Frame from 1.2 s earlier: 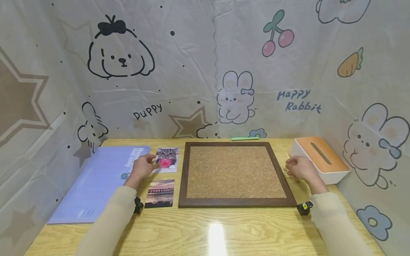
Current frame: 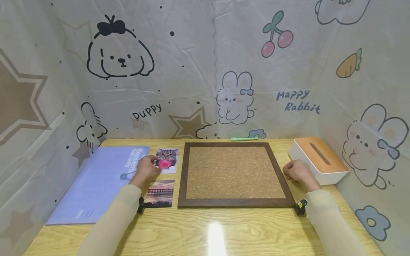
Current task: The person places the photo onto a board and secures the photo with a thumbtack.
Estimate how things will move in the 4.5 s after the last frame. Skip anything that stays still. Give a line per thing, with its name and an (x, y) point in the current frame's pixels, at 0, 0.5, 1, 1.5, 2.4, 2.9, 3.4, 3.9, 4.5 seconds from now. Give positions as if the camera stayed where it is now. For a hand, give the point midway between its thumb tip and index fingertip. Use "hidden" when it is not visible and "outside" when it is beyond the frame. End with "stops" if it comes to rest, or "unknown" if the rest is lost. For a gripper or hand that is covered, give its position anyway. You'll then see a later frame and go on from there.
cat photo: (167, 161) (167, 161) (167, 161) (168, 162) (166, 159) (167, 158) (168, 154) (182, 157) (197, 165)
small thumbtack: hidden hidden hidden hidden (281, 166) (274, 160) (265, 159) (255, 160) (245, 159)
left hand: (160, 162) (160, 163) (160, 164) (161, 163) (159, 161) (160, 158) (162, 155) (174, 157) (189, 164)
right hand: (283, 172) (284, 172) (282, 170) (281, 169) (279, 162) (271, 158) (263, 158) (254, 156) (243, 157)

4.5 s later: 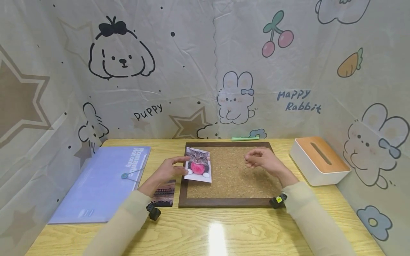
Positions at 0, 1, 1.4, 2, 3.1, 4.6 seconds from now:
cat photo: (198, 165) (208, 173) stops
small thumbtack: (245, 159) (229, 163) (221, 165) (213, 164) (207, 163) (208, 163)
left hand: (190, 164) (199, 174) stops
right hand: (244, 157) (229, 162) (222, 162) (212, 162) (207, 163) (207, 162)

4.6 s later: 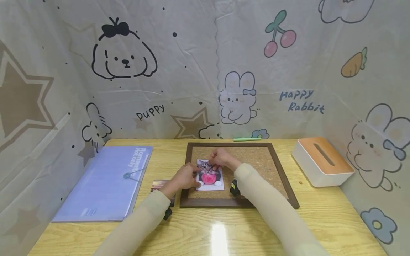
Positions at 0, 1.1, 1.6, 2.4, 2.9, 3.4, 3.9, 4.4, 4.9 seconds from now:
sunset bridge photo: (159, 185) (159, 185) (159, 185) (159, 185) (161, 196) (160, 197) (161, 193) (164, 189) (163, 187)
left hand: (201, 177) (193, 169) (175, 169) (156, 183) (156, 187) (155, 188) (155, 191) (157, 185) (158, 183)
right hand: (209, 162) (229, 162) (241, 162) (259, 162) (269, 162) (273, 163) (286, 169) (296, 178) (299, 182)

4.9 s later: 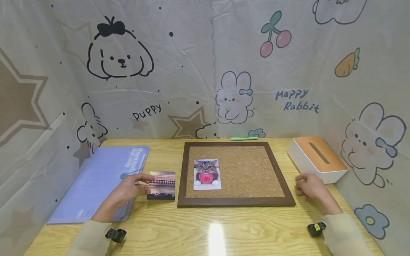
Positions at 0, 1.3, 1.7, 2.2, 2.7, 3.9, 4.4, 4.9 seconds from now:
sunset bridge photo: (161, 185) (165, 184) (166, 183) (167, 182) (170, 178) (207, 171) (225, 171) (236, 171)
small thumbtack: hidden hidden hidden hidden (290, 183) (271, 162) (264, 159) (259, 159)
left hand: (155, 183) (158, 180) (158, 180) (159, 179) (162, 176) (199, 170) (216, 169) (228, 169)
right hand: (295, 180) (294, 184) (293, 186) (293, 186) (288, 180) (269, 159) (263, 157) (257, 157)

